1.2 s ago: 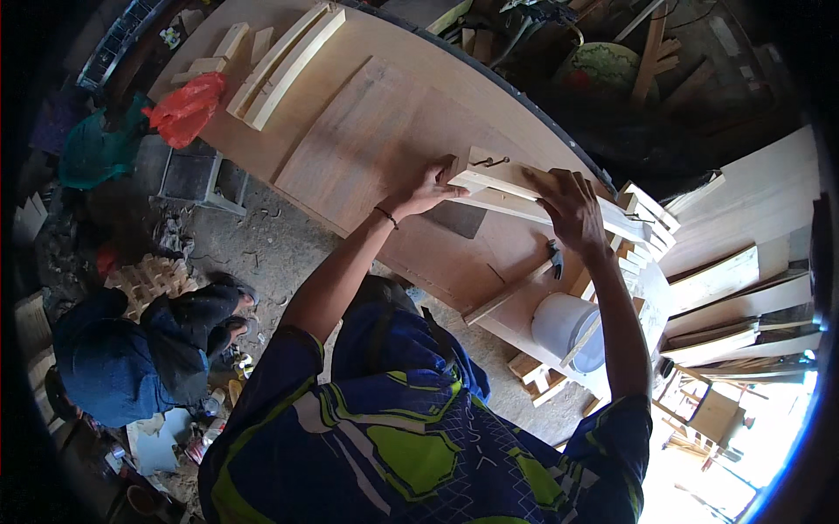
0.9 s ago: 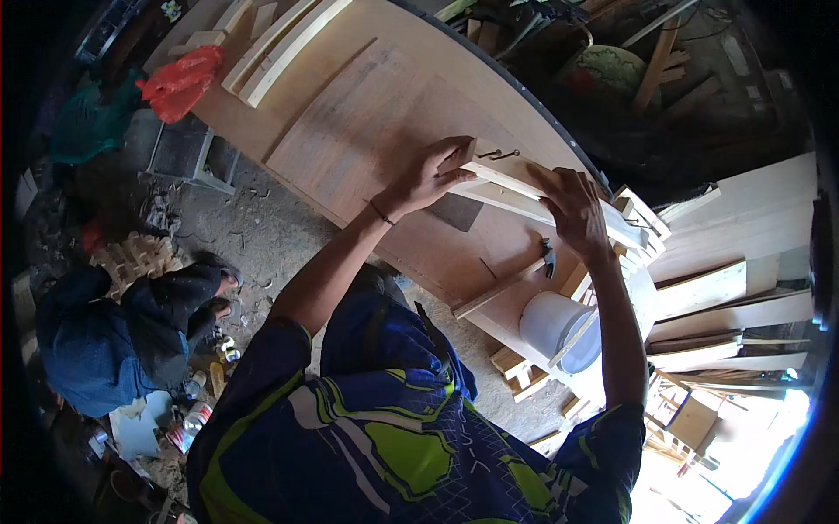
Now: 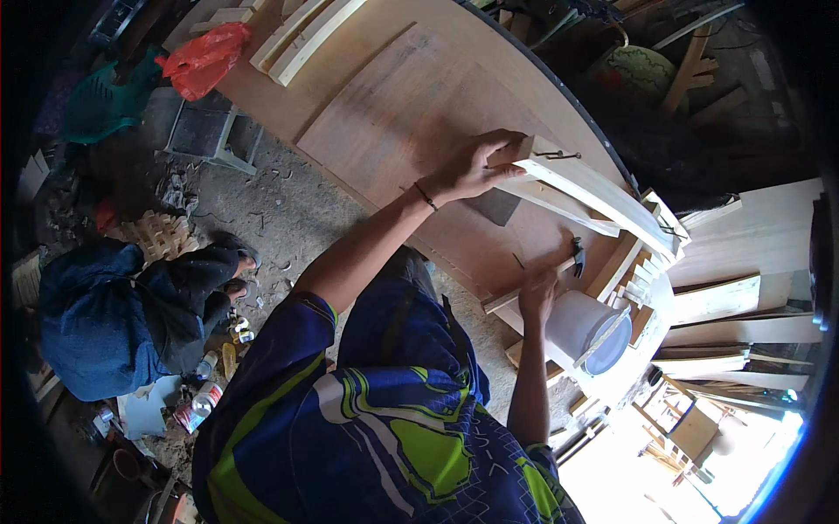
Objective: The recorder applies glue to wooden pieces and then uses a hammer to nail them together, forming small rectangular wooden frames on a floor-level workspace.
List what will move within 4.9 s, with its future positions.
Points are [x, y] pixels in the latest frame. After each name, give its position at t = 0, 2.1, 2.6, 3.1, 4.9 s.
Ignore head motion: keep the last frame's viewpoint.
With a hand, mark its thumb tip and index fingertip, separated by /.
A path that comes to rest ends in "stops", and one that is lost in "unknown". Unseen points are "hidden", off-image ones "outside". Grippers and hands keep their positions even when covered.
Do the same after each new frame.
claw hammer with wooden handle: [537, 279] [607, 322] [513, 248] [610, 146] [612, 169]
left hand: [524, 172]/[524, 142] [515, 171]/[520, 147] [508, 162]/[510, 138] [510, 160]/[515, 137] [533, 176]/[518, 147]
right hand: [527, 272]/[548, 265] [564, 341]/[574, 341] [485, 293]/[502, 290] [583, 167]/[598, 171] [611, 205]/[625, 183]

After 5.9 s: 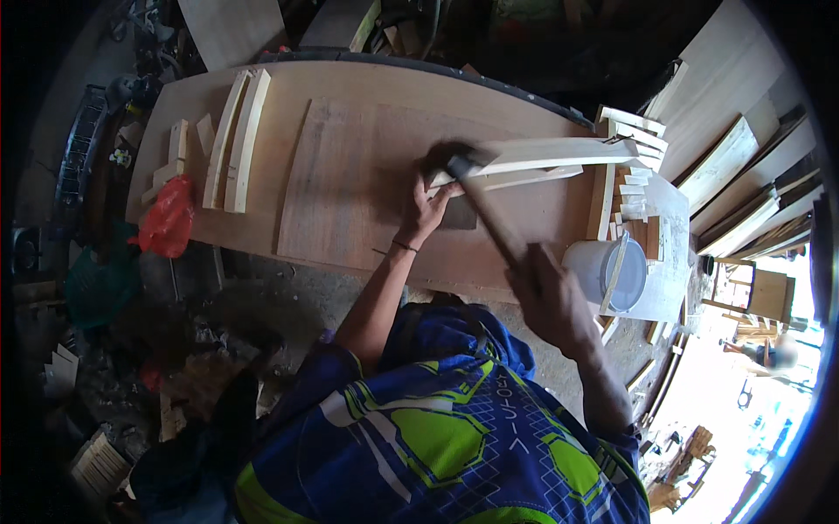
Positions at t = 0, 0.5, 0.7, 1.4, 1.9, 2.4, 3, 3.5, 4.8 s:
rectangular wooden frame: [531, 161] [534, 160] [531, 161] [525, 154] [408, 70] [409, 155] [455, 151] [448, 139] [436, 134]
claw hammer with wooden handle: [496, 225] [518, 214] [658, 200] [530, 282] [523, 283] [552, 254] [597, 206] [762, 349] [530, 197]
left hand: [461, 181]/[442, 160] [461, 180]/[446, 161] [456, 183]/[442, 165] [466, 155]/[450, 136] [421, 46]/outside [459, 146]/[488, 85] [462, 127]/[486, 81] [439, 126]/[435, 76] [430, 104]/[431, 48]
right hand: [524, 270]/[532, 252] [539, 270]/[550, 266] [612, 254]/[627, 244] [512, 318]/[520, 323] [507, 320]/[512, 327] [537, 298]/[546, 303] [598, 275]/[612, 276] [792, 393]/[798, 355] [521, 218]/[538, 194]

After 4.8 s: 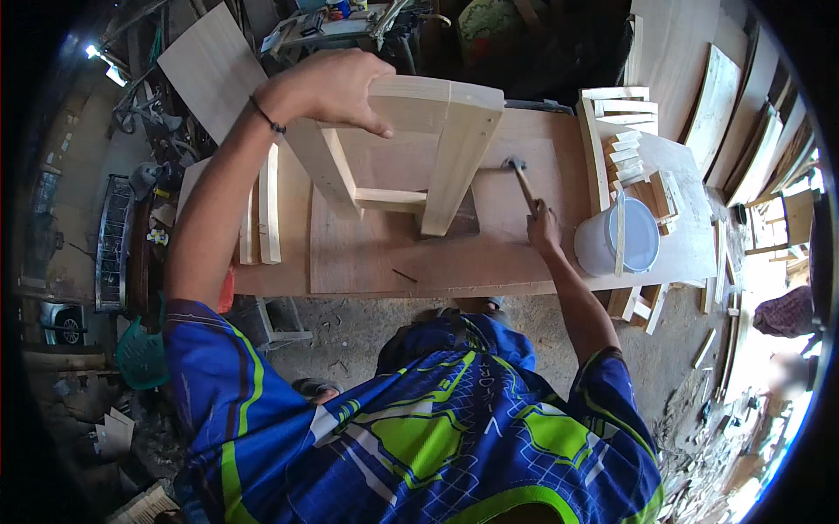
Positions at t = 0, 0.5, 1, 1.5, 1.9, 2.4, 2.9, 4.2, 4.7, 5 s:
rectangular wooden frame: [400, 151] [453, 185] [475, 180] [487, 177] [493, 180] [500, 169] [501, 168] [504, 166] [500, 167] [496, 168]
claw hammer with wooden handle: [527, 193] [538, 231] [530, 217] [526, 211] [535, 237] [419, 298] [418, 253] [470, 278] [530, 232] [574, 196]
left hand: [386, 130]/[377, 90] [437, 73]/[450, 52] [412, 212]/[407, 169] [410, 207]/[399, 182] [419, 203]/[408, 177] [438, 188]/[427, 162] [438, 186]/[431, 163] [455, 182]/[438, 150] [453, 146]/[420, 102] [454, 154]/[423, 109]
right hand: [526, 215]/[534, 188] [475, 160]/[457, 154] [542, 127]/[520, 134] [521, 219]/[538, 206] [525, 237]/[533, 239] [433, 317]/[432, 305] [421, 271]/[428, 255] [479, 299]/[487, 297] [701, 282]/[699, 273] [557, 243]/[570, 239]

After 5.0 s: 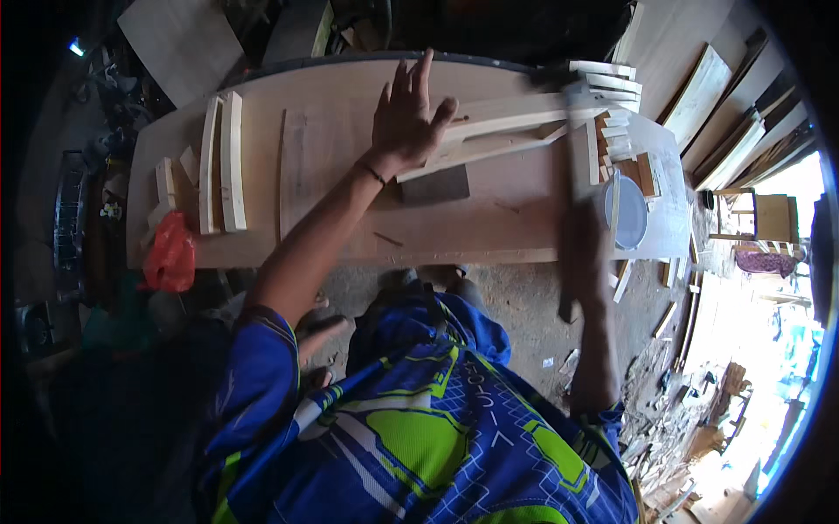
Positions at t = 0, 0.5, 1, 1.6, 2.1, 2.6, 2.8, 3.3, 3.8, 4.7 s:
claw hammer with wooden handle: [577, 170] [503, 179] [558, 76] [475, 75] [684, 236] hidden [752, 313] [530, 104] [470, 92] [500, 99]
long nail: [506, 206] [506, 206] [506, 206] [506, 206] [506, 206] [506, 206] [506, 206] [506, 206] [506, 206] [433, 124]
left hand: [461, 111]/[426, 58] [450, 104]/[415, 53] [429, 147]/[428, 114] [447, 150]/[436, 122] [382, 84]/[361, 81] [378, 85]/[353, 88] [375, 87]/[351, 90] [400, 90]/[356, 73] [499, 217]/[499, 207] [409, 121]/[416, 114]
right hand: [563, 220]/[576, 217] [508, 220]/[521, 226] [570, 93]/[570, 68] [491, 83]/[500, 76] [740, 278]/[700, 220] [737, 320]/[733, 302] [587, 252]/[592, 252] [519, 120]/[529, 119] [483, 118]/[492, 112] [496, 121]/[507, 118]

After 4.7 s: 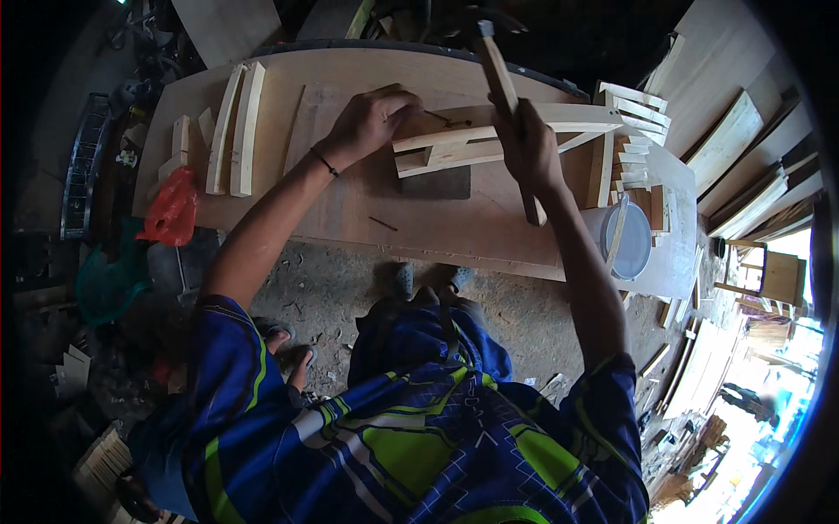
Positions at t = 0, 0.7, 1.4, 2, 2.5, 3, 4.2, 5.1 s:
rectangular wooden frame: [496, 135] [496, 134] [489, 136] [492, 138] [491, 138] [491, 139] [364, 150] [362, 149]
claw hammer with wooden handle: [505, 98] [746, 340] [528, 183] [525, 185] [555, 168] [516, 192] [523, 163] [747, 323]
long nail: [435, 117] [436, 116] [432, 119] [448, 122] [445, 123] [450, 119] [265, 115] [462, 109]
left hand: [411, 111]/[418, 105] [412, 111]/[416, 105] [413, 116]/[415, 112] [426, 117]/[428, 115] [428, 121]/[427, 117] [430, 116]/[434, 111] [259, 122]/[261, 126] [433, 106]/[432, 104]
right hand: [498, 121]/[510, 119] [673, 289]/[671, 285] [514, 213]/[529, 222] [515, 217]/[530, 221] [564, 226]/[569, 229] [518, 259]/[530, 252] [520, 206]/[537, 211] [685, 266]/[696, 253]

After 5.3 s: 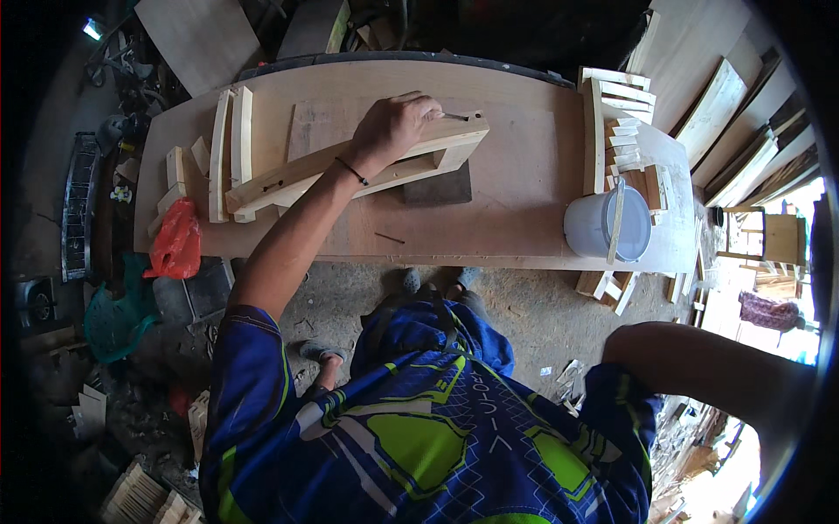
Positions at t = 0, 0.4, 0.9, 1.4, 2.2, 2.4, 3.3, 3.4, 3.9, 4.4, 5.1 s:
rectangular wooden frame: [361, 165] [362, 165] [365, 167] [367, 168] [392, 173] [412, 187] [705, 248] [730, 269] [723, 388] [628, 353] hidden
claw hammer with wooden handle: [707, 253] [599, 187] [701, 268] [541, 181] [552, 115] [532, 129] [522, 161] stops
long nail: [455, 117] [459, 114] [470, 117] [470, 114] [501, 120] [505, 148] hidden hidden hidden hidden hidden
left hand: [435, 115]/[437, 113] [441, 112]/[438, 110] [453, 114]/[447, 111] [457, 116]/[453, 112] [473, 158]/[469, 114] [463, 166]/[437, 152] unknown
right hand: [697, 272]/[701, 266] [567, 223]/[570, 230] [706, 267]/[703, 252] [530, 226]/[539, 228] [516, 123]/[522, 125] [510, 150]/[522, 154] [537, 377]/[633, 337] [563, 375]/[649, 344] [666, 409]/[673, 412] [628, 382]/[625, 377] [550, 358]/[548, 355]

